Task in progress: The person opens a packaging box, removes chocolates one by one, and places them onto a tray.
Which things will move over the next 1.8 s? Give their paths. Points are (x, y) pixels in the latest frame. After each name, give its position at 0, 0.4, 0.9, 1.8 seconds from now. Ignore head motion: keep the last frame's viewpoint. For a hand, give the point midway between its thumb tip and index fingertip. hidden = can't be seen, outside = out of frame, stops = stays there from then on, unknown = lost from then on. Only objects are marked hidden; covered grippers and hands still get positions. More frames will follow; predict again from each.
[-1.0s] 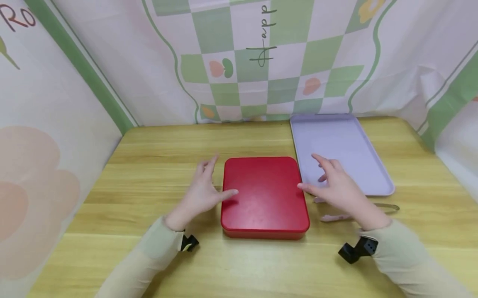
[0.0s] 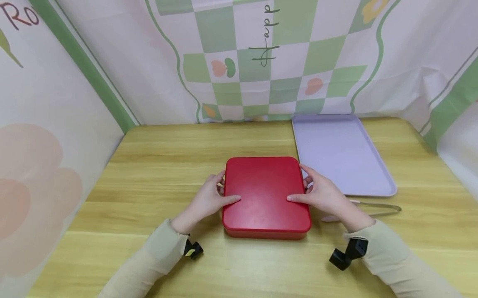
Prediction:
left hand: (245, 184) (245, 183) (246, 180) (235, 180)
right hand: (304, 180) (303, 180) (306, 175) (312, 175)

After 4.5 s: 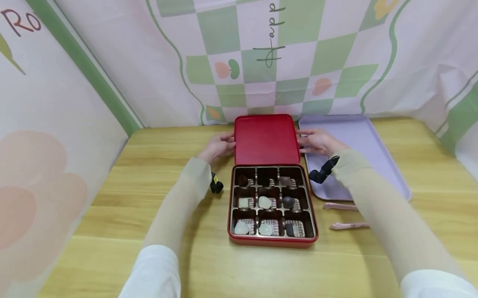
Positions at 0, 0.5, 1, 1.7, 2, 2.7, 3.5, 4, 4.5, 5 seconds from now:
pink tongs: (356, 216) (356, 216) (356, 216) (356, 216) (356, 216) (356, 216) (356, 216) (356, 216) (377, 220) (375, 217)
left hand: (245, 139) (245, 141) (243, 143) (241, 139) (243, 144) (244, 179) (245, 190) stops
right hand: (307, 136) (306, 136) (305, 136) (313, 130) (314, 142) (325, 176) (366, 199) (393, 212) (395, 222) (389, 220)

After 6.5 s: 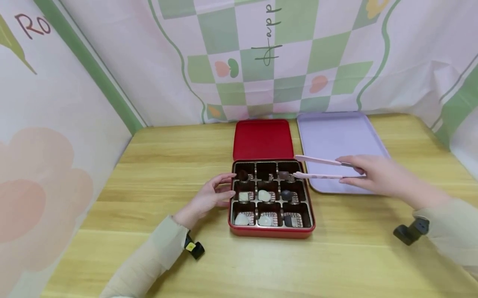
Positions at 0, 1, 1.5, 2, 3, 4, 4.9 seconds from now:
pink tongs: (332, 170) (312, 163) (305, 165) (305, 167) (315, 166) (343, 140) (339, 147)
square brown chocolate: (283, 175) (283, 175) (283, 175) (282, 174) (284, 166) (314, 134) (312, 146)
right hand: (348, 173) (325, 164) (316, 168) (316, 168) (328, 167) (362, 142) (356, 148)

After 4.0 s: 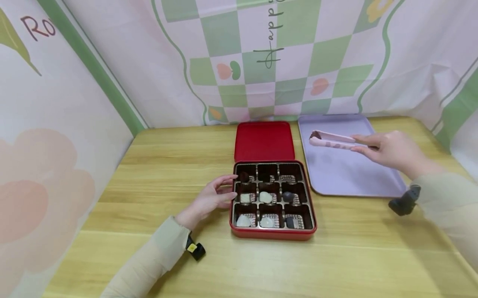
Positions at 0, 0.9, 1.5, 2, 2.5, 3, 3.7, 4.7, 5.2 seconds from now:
pink tongs: (344, 142) (339, 149) (347, 144) (341, 146) (325, 163) (321, 180) (319, 184) (315, 186) (319, 185)
square brown chocolate: (315, 136) (313, 148) stops
right hand: (363, 144) (357, 150) (367, 147) (362, 149) (345, 165) (336, 181) (332, 185) (327, 186) (334, 186)

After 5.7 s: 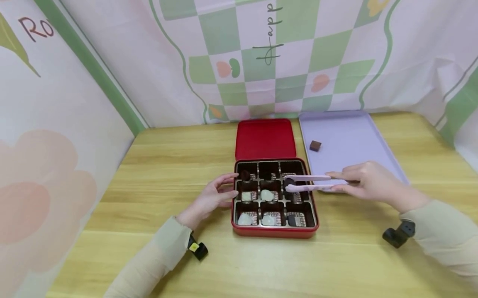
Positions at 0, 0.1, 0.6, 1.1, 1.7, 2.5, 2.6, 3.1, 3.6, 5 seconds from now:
pink tongs: (322, 182) (323, 180) (328, 174) (339, 157) (356, 145) (362, 148) (364, 147) (376, 149) (364, 158) (335, 200)
rounded dark chocolate: (289, 183) (290, 180) (295, 171) (306, 151) (328, 138) (333, 143) stops
right hand: (339, 184) (341, 183) (348, 176) (358, 159) (374, 148) (381, 150) (383, 149) (396, 153) (388, 163) (351, 200)

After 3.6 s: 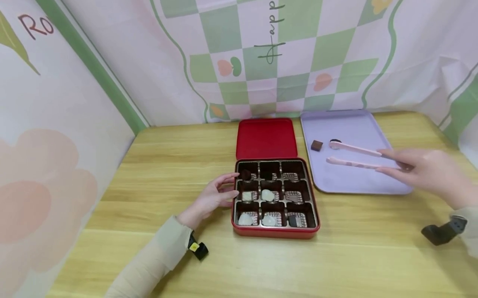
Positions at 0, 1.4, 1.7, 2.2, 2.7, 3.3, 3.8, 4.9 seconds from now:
pink tongs: (367, 158) (336, 201) (335, 202) (329, 206) (318, 209) (318, 210) (330, 206) (356, 172)
dark chocolate block: (292, 220) (292, 220) (292, 220) (292, 220) (292, 220) (292, 217) (293, 210) (319, 164)
right hand: (391, 163) (353, 201) (349, 201) (344, 206) (333, 206) (330, 207) (347, 206) (375, 176)

